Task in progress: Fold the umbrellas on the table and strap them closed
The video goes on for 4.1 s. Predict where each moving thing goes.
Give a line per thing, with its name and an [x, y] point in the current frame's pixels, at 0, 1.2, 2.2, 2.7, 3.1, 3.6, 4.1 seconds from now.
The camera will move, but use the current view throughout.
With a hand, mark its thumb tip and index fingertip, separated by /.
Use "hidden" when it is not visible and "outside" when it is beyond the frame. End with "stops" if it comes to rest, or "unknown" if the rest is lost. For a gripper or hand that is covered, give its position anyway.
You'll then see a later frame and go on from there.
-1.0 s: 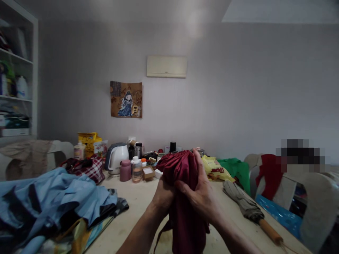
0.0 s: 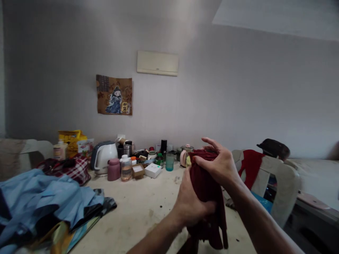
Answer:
maroon folding umbrella: [207, 201] [195, 201] [192, 198] [192, 192] [192, 195] [196, 199] [197, 200]
left hand: [216, 198]/[201, 167] [206, 210]/[205, 187] [202, 209]/[191, 183] [199, 206]/[196, 197] [204, 211]/[198, 204] [180, 198]/[175, 200] [185, 204]/[183, 199]
right hand: [194, 156]/[201, 137] [183, 160]/[192, 137] [189, 166]/[193, 157] [184, 169]/[194, 159] [184, 176]/[192, 164] [190, 172]/[197, 164] [191, 175]/[198, 168]

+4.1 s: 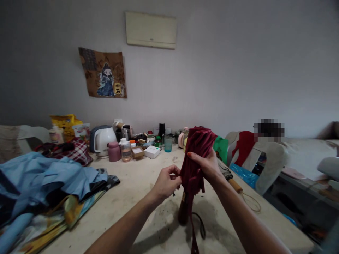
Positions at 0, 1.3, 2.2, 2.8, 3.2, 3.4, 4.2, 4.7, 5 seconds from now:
maroon folding umbrella: [193, 174] [193, 172] [189, 174] [180, 168] [180, 171] [182, 172] [178, 172] [173, 173] [166, 169]
left hand: [182, 178]/[180, 175] [202, 190]/[197, 175] [193, 196]/[194, 179] unknown
right hand: [188, 153]/[195, 147] [183, 154]/[195, 142] [187, 158]/[188, 148] [177, 149]/[185, 144] [175, 153]/[185, 146] [179, 154]/[186, 151] [175, 151]/[182, 148] [174, 186]/[168, 171] [179, 170]/[180, 175]

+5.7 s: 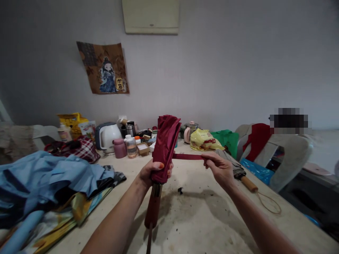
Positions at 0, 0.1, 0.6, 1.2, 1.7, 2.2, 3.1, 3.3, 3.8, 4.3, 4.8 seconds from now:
maroon folding umbrella: [162, 164] [162, 164] [170, 160] [178, 165] [175, 165] [169, 163] [179, 171] [177, 170] [163, 162] [168, 167] [168, 167]
left hand: [162, 167]/[170, 162] [164, 169]/[171, 164] [176, 167]/[170, 158] [182, 181]/[180, 156] [179, 180]/[180, 160] [173, 175]/[176, 161] [186, 187]/[187, 172] [181, 184]/[184, 173] [171, 168]/[169, 160] [175, 172]/[173, 165] [177, 173]/[174, 163]
right hand: [205, 160]/[201, 157] [206, 160]/[202, 156] [185, 166]/[187, 163] [179, 159]/[185, 153] [177, 161]/[182, 153] [194, 162]/[199, 168] [194, 150]/[190, 152] [192, 158]/[191, 161] [184, 154]/[186, 158] [183, 160]/[186, 165] [180, 164]/[181, 168]

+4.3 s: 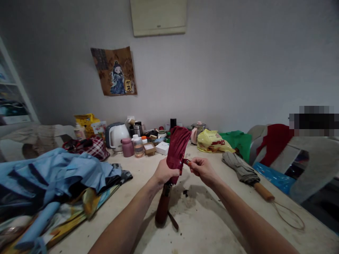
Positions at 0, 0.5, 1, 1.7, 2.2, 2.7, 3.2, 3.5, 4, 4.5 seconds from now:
maroon folding umbrella: [173, 168] [173, 168] [173, 169] [170, 167] [172, 169] [173, 169] [173, 169] [174, 170] [176, 169] [189, 171]
left hand: [180, 174]/[178, 166] [182, 174]/[179, 165] [180, 173]/[179, 168] [179, 172]/[177, 164] [180, 173]/[178, 166] [181, 174]/[178, 166] [179, 174]/[177, 166] [180, 174]/[177, 166] [181, 177]/[178, 165] [183, 185]/[185, 167]
right hand: [188, 161]/[192, 167] [184, 165]/[187, 170] [189, 170]/[192, 174] [186, 164]/[185, 167] [183, 165]/[186, 170] [183, 165]/[186, 170] [182, 167]/[185, 171] [183, 168]/[185, 172] [183, 169]/[186, 173] [204, 147]/[210, 141]

